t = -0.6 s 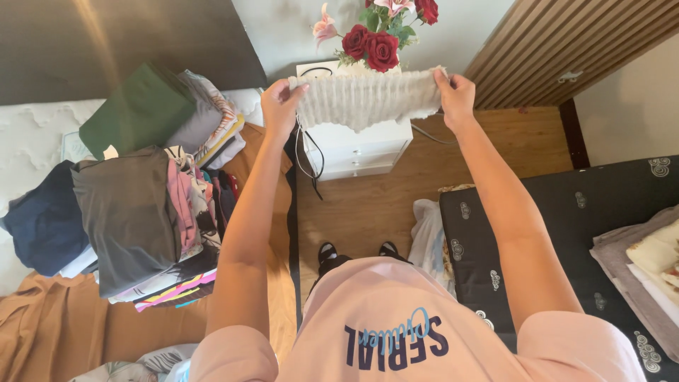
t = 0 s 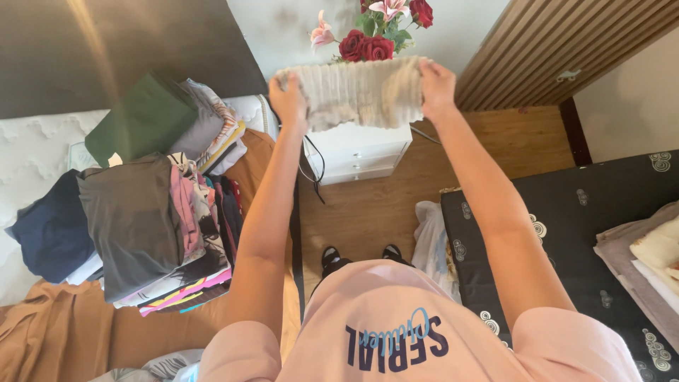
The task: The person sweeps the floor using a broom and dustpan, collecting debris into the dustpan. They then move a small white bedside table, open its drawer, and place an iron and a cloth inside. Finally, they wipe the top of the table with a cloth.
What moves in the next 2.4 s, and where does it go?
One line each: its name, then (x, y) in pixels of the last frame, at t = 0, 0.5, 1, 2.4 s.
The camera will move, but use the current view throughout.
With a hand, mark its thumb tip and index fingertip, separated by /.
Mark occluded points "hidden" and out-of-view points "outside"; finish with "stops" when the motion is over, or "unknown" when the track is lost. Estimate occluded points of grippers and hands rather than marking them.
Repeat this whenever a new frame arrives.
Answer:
beige ribbed cloth: (359, 93) (353, 106) (370, 99) hidden
left hand: (292, 76)/(290, 74) (354, 94)/(339, 72) (383, 109)/(382, 99) (377, 70)/(366, 62)
right hand: (423, 63)/(419, 62) (363, 103)/(347, 81) (396, 84)/(375, 90) (383, 60)/(383, 57)

